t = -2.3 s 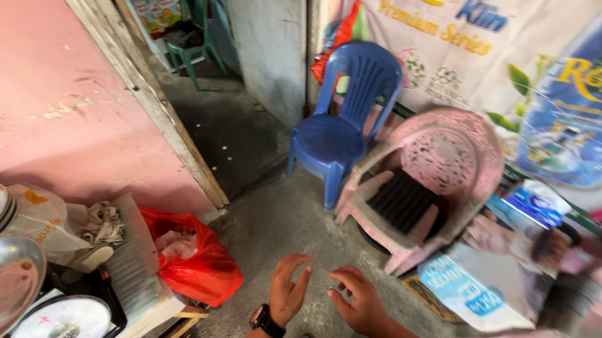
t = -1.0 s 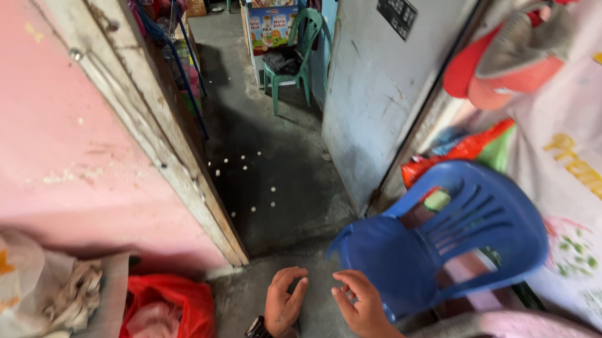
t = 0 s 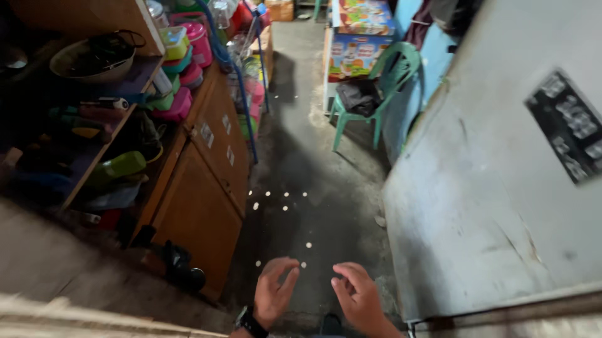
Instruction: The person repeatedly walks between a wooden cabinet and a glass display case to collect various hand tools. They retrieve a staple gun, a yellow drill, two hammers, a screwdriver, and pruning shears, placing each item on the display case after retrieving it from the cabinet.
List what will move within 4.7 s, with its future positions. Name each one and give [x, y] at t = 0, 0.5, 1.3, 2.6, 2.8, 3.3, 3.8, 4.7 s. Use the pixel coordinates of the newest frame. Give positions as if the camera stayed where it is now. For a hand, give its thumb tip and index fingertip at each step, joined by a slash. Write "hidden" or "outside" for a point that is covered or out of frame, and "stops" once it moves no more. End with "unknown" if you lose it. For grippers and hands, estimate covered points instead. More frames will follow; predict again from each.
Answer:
left hand: [296, 270]/[296, 264] [328, 188]/[326, 184] [297, 83]/[296, 80] [230, 40]/[229, 40] [219, 40]/[217, 41] [221, 61]/[218, 62] [221, 68]/[218, 70] [195, 118]/[190, 120]
right hand: [335, 281]/[336, 270] [343, 199]/[342, 191] [310, 97]/[310, 92] [244, 46]/[241, 43] [235, 47]/[231, 44] [231, 55]/[227, 54] [225, 63]/[220, 63] [109, 51]/[105, 62]

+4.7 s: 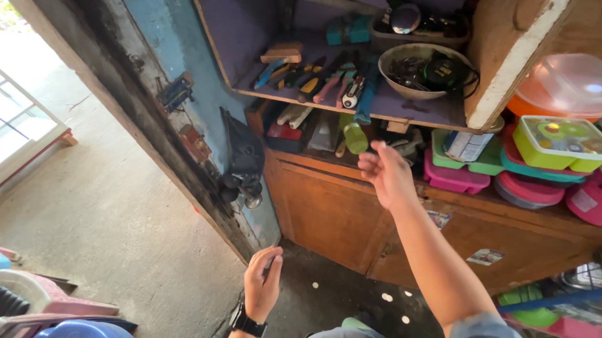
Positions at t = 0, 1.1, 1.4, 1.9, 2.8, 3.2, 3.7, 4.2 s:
blue-handled claw hammer: [368, 92] [365, 89] [365, 89] [356, 77] [263, 223] [166, 276] [58, 271] outside
left hand: [279, 258]/[278, 251] [275, 251]/[274, 244] [273, 251]/[271, 244] [272, 252]/[270, 246] [256, 254]/[259, 236] [182, 277]/[190, 273] [70, 268]/[76, 265] outside
right hand: [384, 146]/[374, 146] [362, 102]/[354, 110] [361, 105]/[354, 110] [363, 101]/[353, 107] [288, 287]/[287, 282] [219, 308]/[212, 302] [107, 284]/[98, 283] [14, 270]/[1, 264]

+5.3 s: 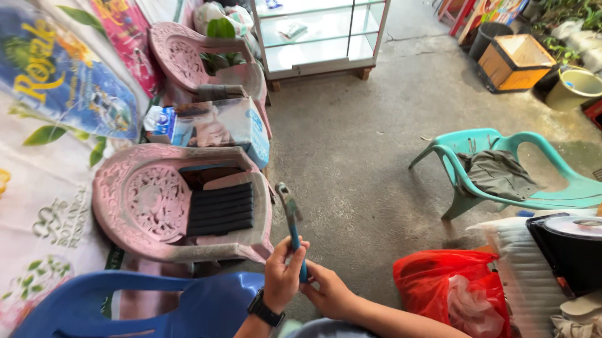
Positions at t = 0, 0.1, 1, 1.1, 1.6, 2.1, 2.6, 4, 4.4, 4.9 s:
blue-handled claw hammer: [293, 230] [302, 211] [362, 68] [372, 56] [402, 26] outside outside outside outside outside
left hand: [301, 252]/[300, 242] [309, 234]/[307, 224] [367, 104]/[362, 104] [374, 93]/[371, 91] [398, 63]/[393, 63] [396, 33]/[391, 33] outside outside outside outside
right hand: [301, 290]/[296, 274] [309, 273]/[304, 252] [367, 130]/[365, 121] [374, 121]/[372, 112] [401, 85]/[397, 80] [401, 56]/[397, 51] [387, 22]/[384, 19] outside outside outside

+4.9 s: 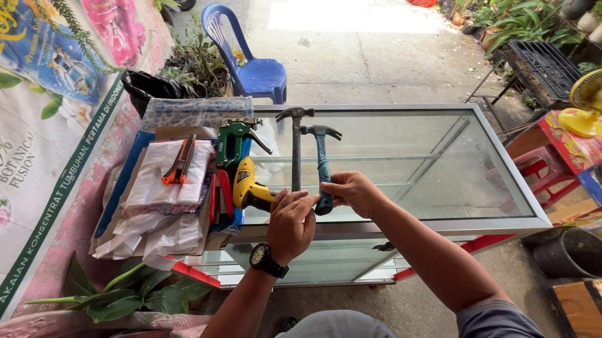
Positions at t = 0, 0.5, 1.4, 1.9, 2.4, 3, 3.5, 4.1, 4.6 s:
blue-handled claw hammer: [323, 167] [320, 164] [320, 164] [323, 166] [311, 173] [311, 173] hidden hidden hidden
left hand: [310, 208]/[318, 195] [308, 209]/[315, 196] [307, 212]/[315, 201] [305, 208]/[310, 201] [288, 222]/[284, 212] [213, 321]/[193, 308] outside outside unknown
right hand: [323, 182]/[320, 188] [319, 184]/[325, 161] [315, 190]/[323, 171] [311, 194]/[318, 171] [302, 194]/[306, 176] [257, 303]/[246, 276] outside outside unknown

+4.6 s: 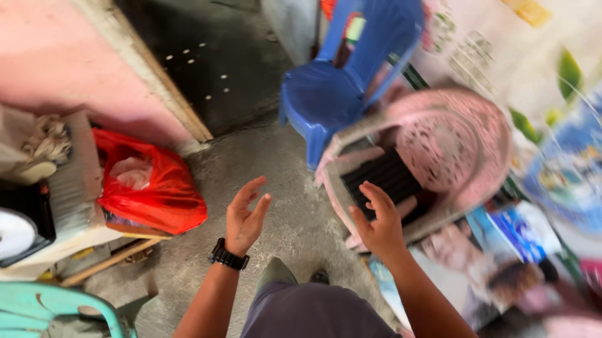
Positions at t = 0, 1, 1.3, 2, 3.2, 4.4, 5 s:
left hand: [270, 195]/[264, 179] [186, 32]/[182, 27] outside outside outside outside outside
right hand: [352, 206]/[361, 186] [241, 47]/[243, 33] outside outside outside outside outside

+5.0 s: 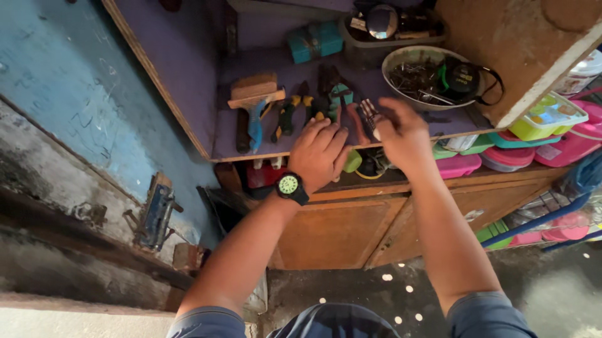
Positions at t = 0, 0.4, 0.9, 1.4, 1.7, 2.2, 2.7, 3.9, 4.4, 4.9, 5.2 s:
screwdriver with stars-and-stripes handle: [370, 113] [390, 120] [410, 171] [375, 220] [345, 284] [277, 334] outside outside outside outside outside
left hand: [348, 147]/[345, 131] [348, 146]/[344, 130] [346, 147]/[345, 126] [366, 302]/[354, 269] outside outside outside outside outside outside outside
right hand: [381, 118]/[382, 101] [397, 147]/[401, 121] [404, 223]/[419, 192] [389, 291]/[397, 260] outside/[372, 323] outside outside outside outside outside outside

